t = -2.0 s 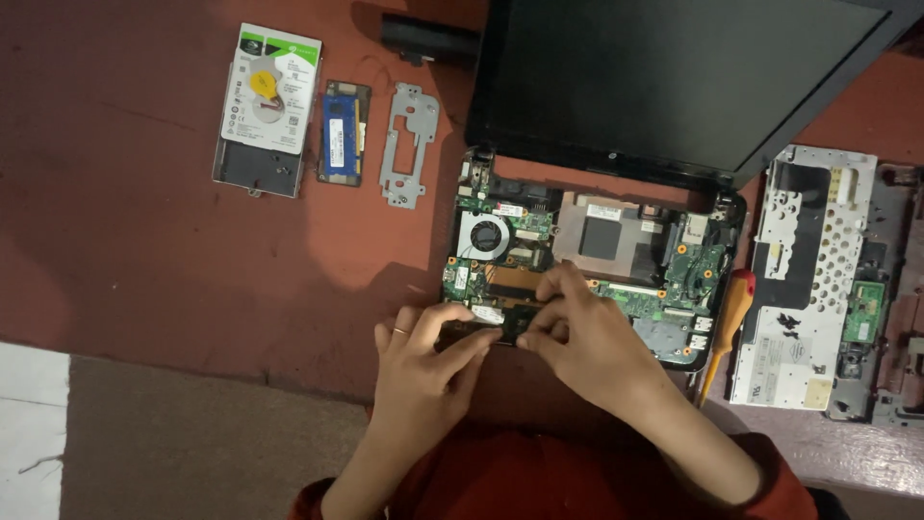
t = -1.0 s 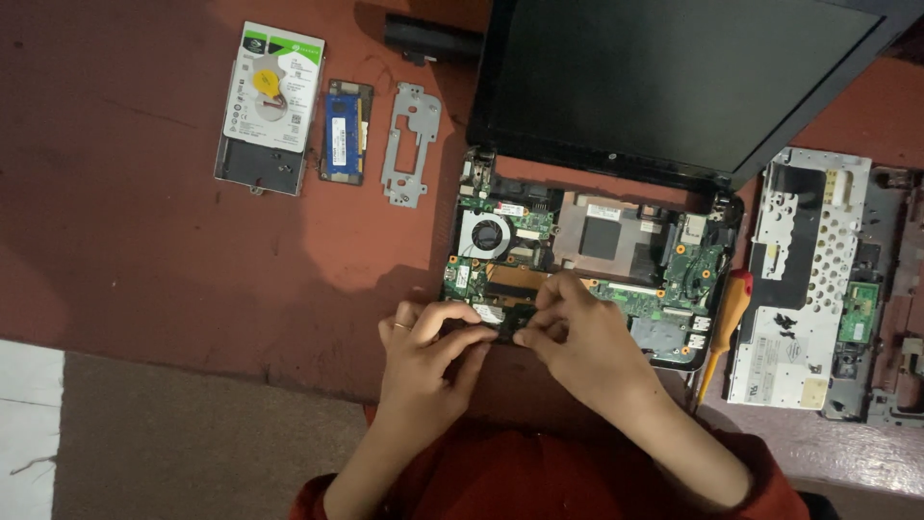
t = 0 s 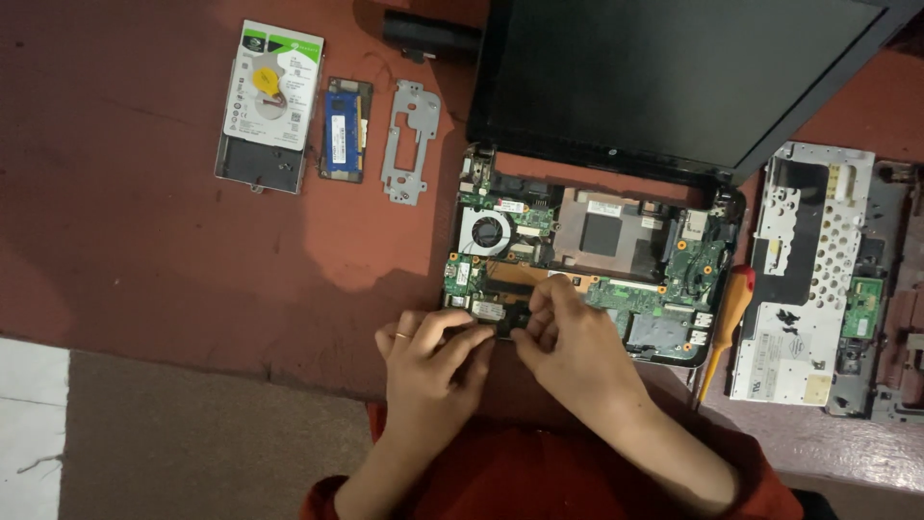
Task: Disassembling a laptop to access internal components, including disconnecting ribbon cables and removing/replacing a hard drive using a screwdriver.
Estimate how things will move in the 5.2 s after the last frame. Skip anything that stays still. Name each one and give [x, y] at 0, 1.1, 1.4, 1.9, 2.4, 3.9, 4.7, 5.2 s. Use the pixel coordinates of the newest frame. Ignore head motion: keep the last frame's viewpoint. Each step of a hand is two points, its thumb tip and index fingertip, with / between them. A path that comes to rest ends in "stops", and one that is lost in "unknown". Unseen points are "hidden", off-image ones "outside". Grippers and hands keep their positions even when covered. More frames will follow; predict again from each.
yellow screwdriver with red cap: [729, 316] [729, 316] [729, 316] [729, 316] [729, 316] [839, 350] [566, 363] [558, 364]
right hand: [518, 337]/[533, 316] [529, 335]/[523, 321] [530, 335]/[521, 326] [525, 335]/[523, 332] [525, 336]/[523, 332] [810, 365]/[923, 293] [557, 380]/[611, 372] [550, 380]/[590, 378]

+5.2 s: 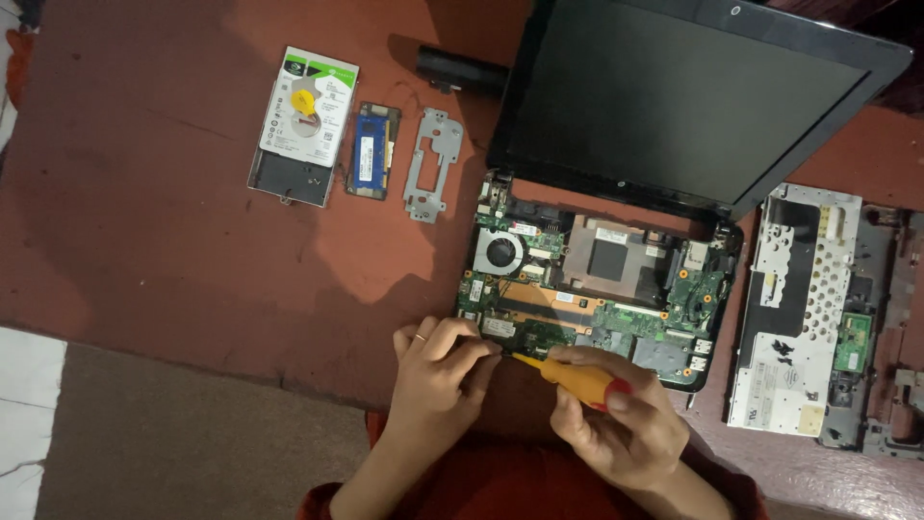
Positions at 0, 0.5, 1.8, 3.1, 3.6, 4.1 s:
yellow screwdriver with red cap: [573, 378] [533, 386] [534, 398] [523, 398] hidden hidden
left hand: [495, 354]/[491, 354] [495, 353]/[494, 356] [550, 409]/[539, 385] [552, 396]/[542, 375] [542, 368]/[577, 370] [556, 419]/[547, 331]
right hand: [564, 394]/[605, 391] [564, 435]/[540, 404] [495, 446]/[589, 420] [504, 388]/[570, 391] [569, 447]/[524, 420] [566, 417]/[550, 389]

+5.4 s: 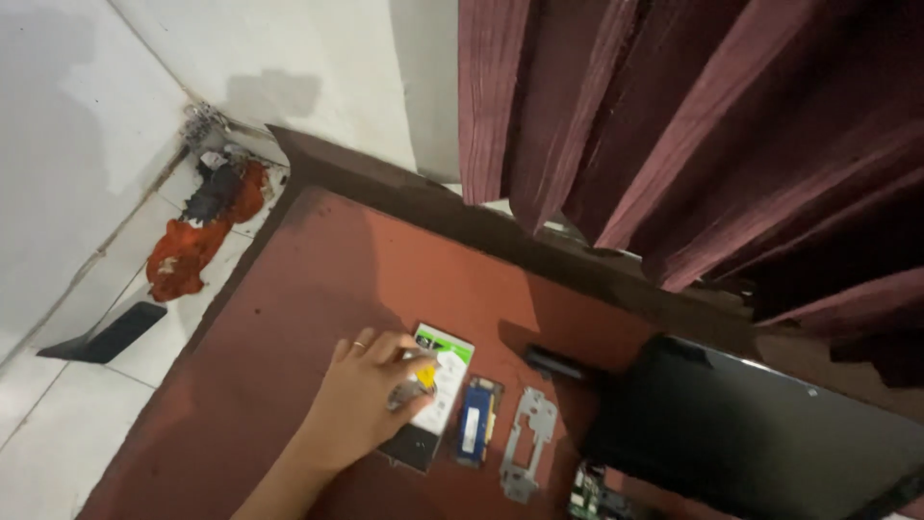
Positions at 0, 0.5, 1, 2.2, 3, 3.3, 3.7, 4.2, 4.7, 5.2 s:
yellow coin-cell battery: [426, 374] [537, 488] outside outside outside outside outside outside outside outside
left hand: [430, 395]/[432, 362] [545, 518]/[550, 465] outside outside outside outside outside outside outside outside

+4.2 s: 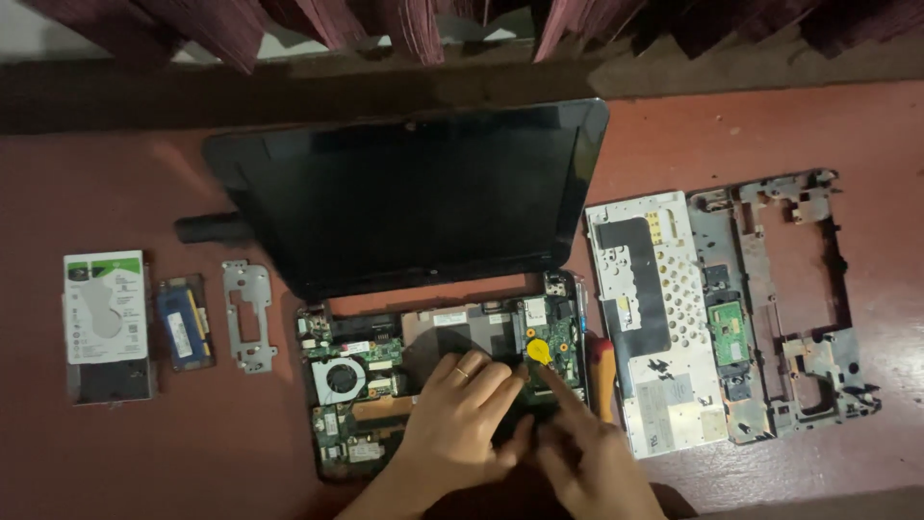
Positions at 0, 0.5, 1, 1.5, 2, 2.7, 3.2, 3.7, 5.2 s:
hard drive with white and green label in caddy: [108, 326] [108, 326] [108, 326] [108, 326] [108, 326] [108, 326] [108, 326] [137, 312] [140, 419]
left hand: [526, 415]/[519, 379] [514, 427]/[536, 358] [512, 411]/[534, 360] [539, 402]/[541, 358] [546, 404]/[530, 360] [538, 393]/[537, 362] [344, 412]/[332, 351] [154, 305]/[75, 298] [98, 407]/[73, 460]
right hand: [545, 443]/[538, 364] [560, 425]/[546, 361] [569, 418]/[556, 364] [555, 424]/[557, 362] [570, 344]/[547, 342] [574, 349]/[551, 333] [480, 428]/[456, 425] [454, 380]/[445, 359] [405, 440]/[390, 419]

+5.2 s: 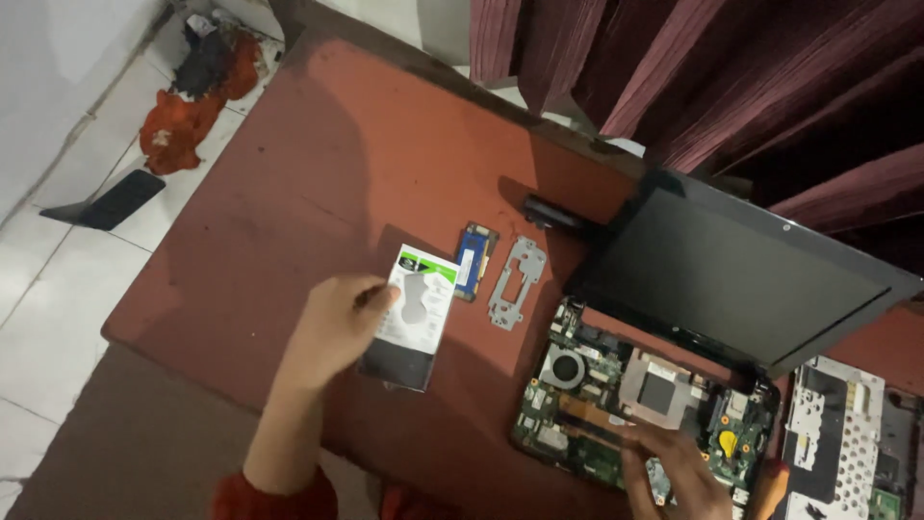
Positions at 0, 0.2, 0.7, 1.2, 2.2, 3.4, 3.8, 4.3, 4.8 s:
hard drive with white and green label in caddy: [411, 315] [422, 330] [463, 343] [498, 380] [419, 326] outside outside [663, 447] [672, 416]
left hand: [396, 288]/[362, 316] [404, 310]/[401, 329] [460, 359]/[446, 363] [511, 389]/[520, 411] [417, 346]/[395, 370] outside outside/[597, 518] [513, 433]/[517, 425] [433, 413]/[432, 394]
right hand: [627, 447]/[620, 424] [644, 454]/[635, 438] [670, 475]/[660, 455] [669, 482]/[657, 463] [676, 483]/[670, 461] outside/[680, 503] outside/[636, 519] [686, 452]/[694, 415] [745, 466]/[743, 436]

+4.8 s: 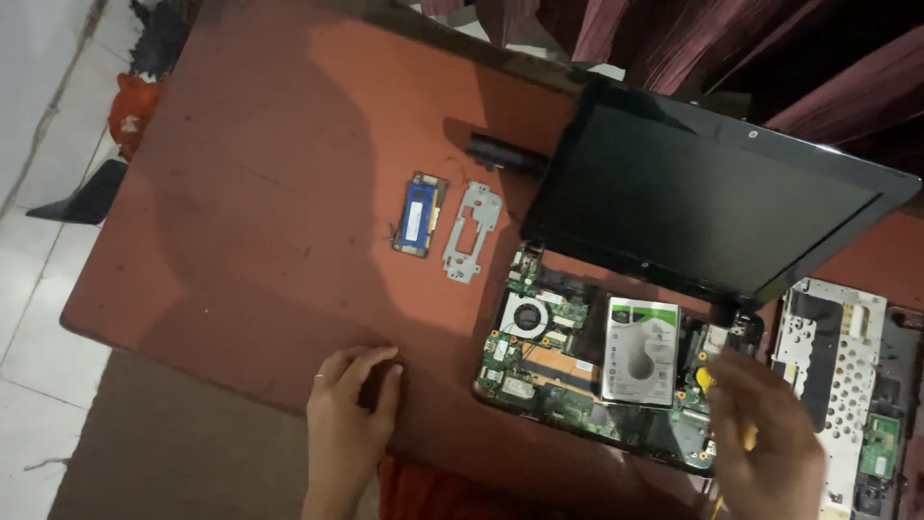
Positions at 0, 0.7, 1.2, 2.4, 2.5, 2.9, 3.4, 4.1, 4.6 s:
yellow screwdriver with red cap: [745, 441] [743, 445] [739, 451] [852, 461] [833, 459] [743, 452] [677, 447] [917, 360] [910, 347]
left hand: [395, 370]/[394, 351] [410, 378]/[406, 353] [409, 362]/[408, 358] [664, 419]/[670, 343] [657, 414]/[666, 347] [693, 456]/[694, 399] [739, 446]/[721, 355] [648, 366]/[633, 296] [654, 382]/[656, 311]
right hand: [718, 398]/[716, 367] [769, 422]/[776, 402] [757, 423]/[766, 400] outside unknown

